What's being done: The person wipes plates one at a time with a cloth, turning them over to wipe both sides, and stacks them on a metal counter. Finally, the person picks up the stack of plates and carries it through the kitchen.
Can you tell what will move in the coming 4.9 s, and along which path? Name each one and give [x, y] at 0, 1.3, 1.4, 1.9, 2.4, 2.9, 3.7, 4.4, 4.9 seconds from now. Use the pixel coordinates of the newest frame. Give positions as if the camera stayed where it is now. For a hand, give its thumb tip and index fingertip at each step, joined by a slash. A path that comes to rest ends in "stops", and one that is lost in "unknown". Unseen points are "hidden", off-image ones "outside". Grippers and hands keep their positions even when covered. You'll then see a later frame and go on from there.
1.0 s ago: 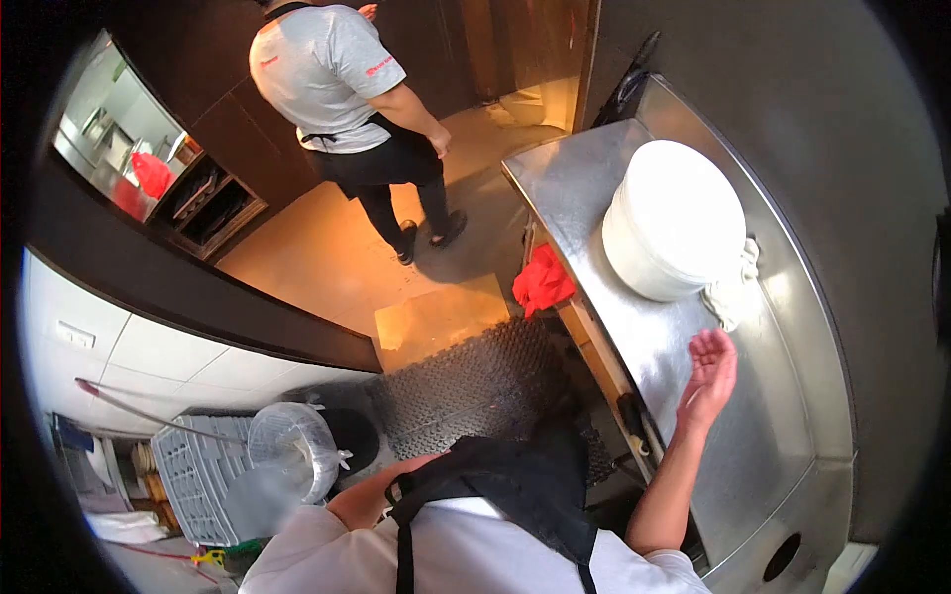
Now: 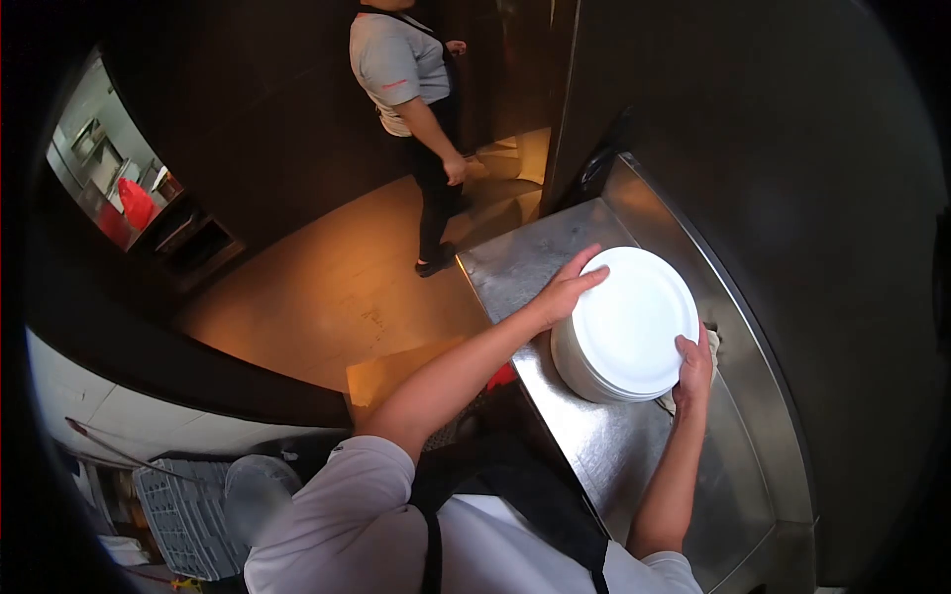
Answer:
left hand: [595, 274]/[597, 248] [590, 287]/[608, 255] [590, 286]/[609, 255] [587, 290]/[610, 259] [577, 312]/[595, 268] [579, 306]/[595, 267] [598, 280]/[612, 259] [591, 282]/[604, 257] [586, 292]/[601, 262]
right hand: [680, 342]/[688, 313] [682, 345]/[691, 314] [682, 346]/[691, 314] [681, 346]/[690, 311] [691, 340]/[688, 314] [693, 338]/[687, 314] stops

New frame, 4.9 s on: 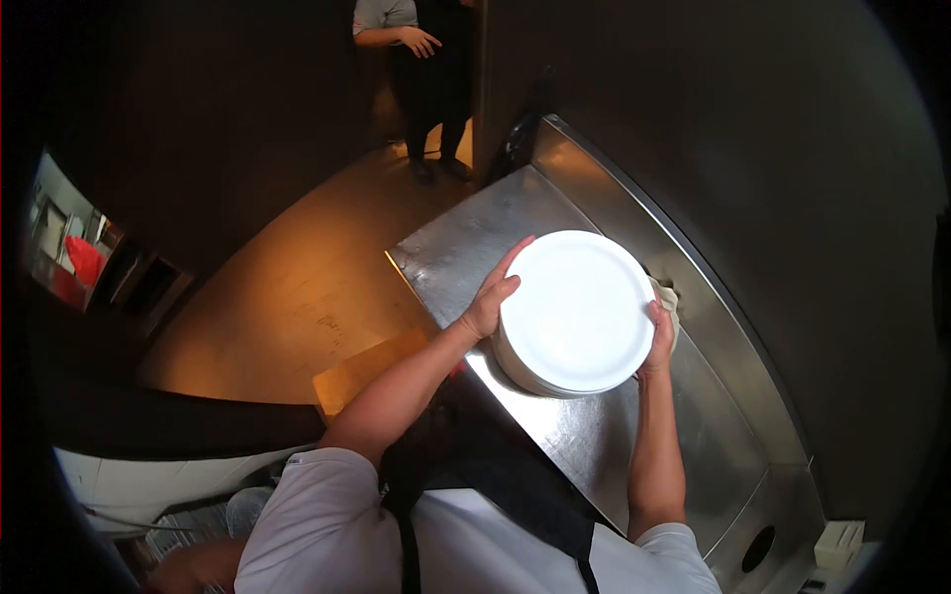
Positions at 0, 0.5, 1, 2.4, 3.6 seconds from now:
left hand: [519, 278]/[533, 240] [519, 237]/[550, 232] [489, 297]/[511, 267] [422, 365]/[429, 357] [583, 227]/[589, 268]
right hand: [652, 304]/[634, 277] [655, 301]/[645, 275] [657, 297]/[648, 277] [631, 283]/[628, 272] [639, 274]/[605, 289]

